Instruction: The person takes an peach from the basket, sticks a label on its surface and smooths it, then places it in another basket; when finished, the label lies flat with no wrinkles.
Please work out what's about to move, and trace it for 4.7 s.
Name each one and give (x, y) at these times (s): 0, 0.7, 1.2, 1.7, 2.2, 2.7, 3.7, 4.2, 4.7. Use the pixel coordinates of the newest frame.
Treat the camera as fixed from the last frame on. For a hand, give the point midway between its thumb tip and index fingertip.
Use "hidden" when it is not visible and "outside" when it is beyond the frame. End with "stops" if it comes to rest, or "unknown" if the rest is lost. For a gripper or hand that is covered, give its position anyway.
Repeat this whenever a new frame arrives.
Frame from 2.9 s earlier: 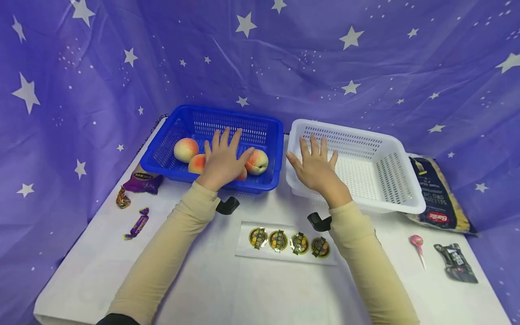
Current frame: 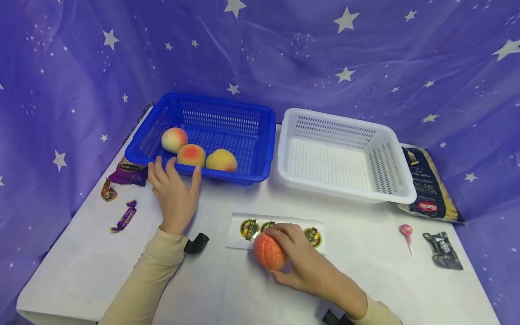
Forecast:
red-orange peach: (271, 251) (271, 266) (272, 266) stops
white label backing sheet: (276, 231) (276, 231) (278, 231) (279, 225) (291, 224) (293, 215) (283, 213) (282, 210) (288, 203)
round gold and black label: (249, 229) (249, 229) (249, 229) (261, 219) (277, 217) (275, 213) (266, 217) (280, 212) (288, 215)
round gold and black label: (269, 227) (269, 227) (269, 227) (281, 224) hidden hidden (281, 206) (273, 209) (275, 210)
round gold and black label: (291, 234) (291, 234) (291, 234) (299, 230) hidden hidden hidden (294, 208) (295, 205)
left hand: (183, 165) (232, 198) (244, 214) (259, 202) (279, 196) (281, 196) (259, 190) (253, 195) (276, 248)
right hand: (270, 254) (271, 273) (270, 272) (287, 227) (284, 212) (286, 212) (274, 222) (291, 222) (297, 222)

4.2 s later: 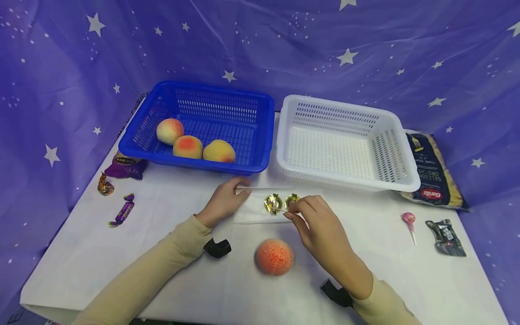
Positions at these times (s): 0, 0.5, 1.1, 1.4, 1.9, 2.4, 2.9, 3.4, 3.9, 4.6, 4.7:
red-orange peach: (274, 256) (274, 256) (273, 248) (264, 211) (267, 209) (266, 211) (268, 211) (268, 207) (297, 138) (317, 136) (317, 135)
round gold and black label: (278, 207) (287, 209) (290, 203) (296, 198) (274, 216) (274, 220) (272, 212) (272, 209) (306, 145) (325, 134) (325, 134)
left hand: (251, 188) (275, 242) (280, 250) (265, 207) (265, 201) (269, 206) (267, 205) (269, 199) (301, 133) (323, 130) (323, 131)
right hand: (290, 216) (296, 216) (302, 208) (309, 202) (286, 216) (284, 216) (281, 211) (315, 190) (405, 158) unknown

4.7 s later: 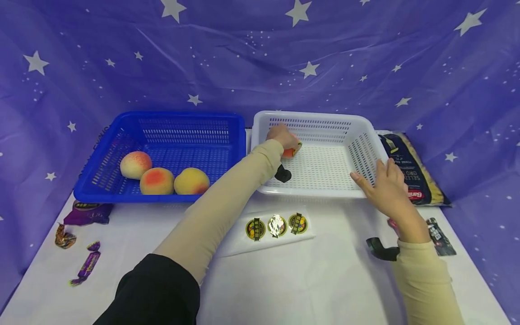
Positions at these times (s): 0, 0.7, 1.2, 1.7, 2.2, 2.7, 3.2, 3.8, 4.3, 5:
yellow peach with red blush: (192, 182) (192, 182) (192, 182) (192, 182) (192, 182) (182, 181) (185, 178) (188, 170) (252, 239) (258, 283)
left hand: (295, 144) (294, 132) (189, 205) (165, 203) (167, 203) (167, 203) (167, 203) (168, 203) (169, 202) (243, 227)
right hand: (374, 167) (374, 167) (373, 167) (311, 157) (182, 173) (180, 179) (183, 181) (189, 168) (253, 243) (255, 289)

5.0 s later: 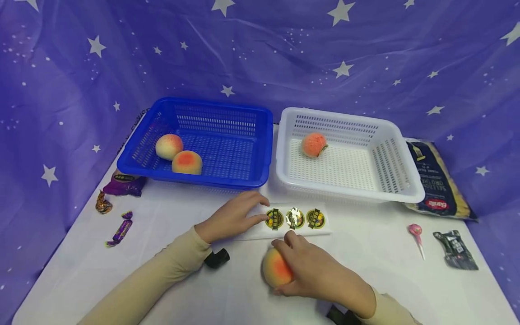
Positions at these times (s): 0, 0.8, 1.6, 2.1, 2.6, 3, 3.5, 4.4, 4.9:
yellow peach with red blush: (279, 267) (281, 266) (281, 266) (281, 266) (281, 266) (281, 267) (277, 256) (272, 225) (272, 229)
round gold and black label: (274, 218) (274, 224) (281, 222) (279, 221) (292, 213) (293, 213) (294, 212) (289, 226) (282, 231)
left hand: (268, 214) (275, 204) (282, 201) (280, 200) (273, 205) (287, 260) (286, 261) (273, 218) (279, 216)
right hand: (276, 272) (285, 220) (283, 218) (288, 220) (302, 218) (306, 216) (309, 212) (298, 225) (289, 221)

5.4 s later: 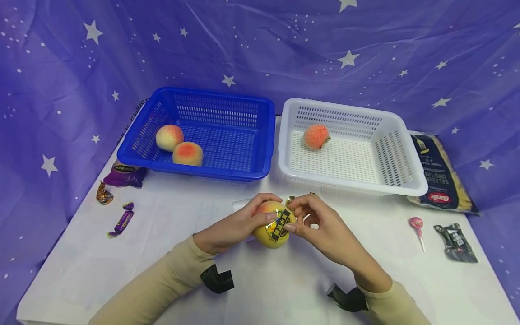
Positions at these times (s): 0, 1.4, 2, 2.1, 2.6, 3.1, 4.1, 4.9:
yellow peach with red blush: (273, 224) (314, 146) (313, 158) stops
round gold and black label: (279, 225) (326, 147) (323, 160) (323, 160) hidden hidden hidden hidden
left hand: (280, 210) (323, 145) (323, 158) (323, 156) (322, 155) (314, 155) (203, 180) (203, 179)
right hand: (291, 221) (420, 166) stops

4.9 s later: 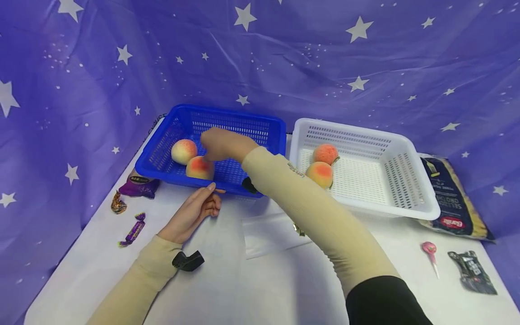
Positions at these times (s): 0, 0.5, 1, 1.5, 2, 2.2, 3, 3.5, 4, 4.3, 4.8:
yellow peach with red top: (200, 169) (197, 168) (196, 167) (239, 153) (296, 255) (299, 268) stops
white label backing sheet: (283, 232) (283, 232) (283, 232) (283, 232) (283, 232) (283, 232) (283, 232) (291, 231) stops
round gold and black label: (299, 230) (299, 230) (299, 230) (299, 230) (299, 230) (299, 230) (299, 230) (299, 230) (308, 228) stops
left hand: (217, 191) (216, 191) (217, 193) (217, 191) (218, 190) (218, 190) (277, 219) (298, 213) (304, 215) (309, 218) (304, 210)
right hand: (206, 158) (202, 172) (199, 169) (239, 155) (301, 256) (304, 273) (309, 270) (321, 244) (318, 229) (317, 231) (318, 235)

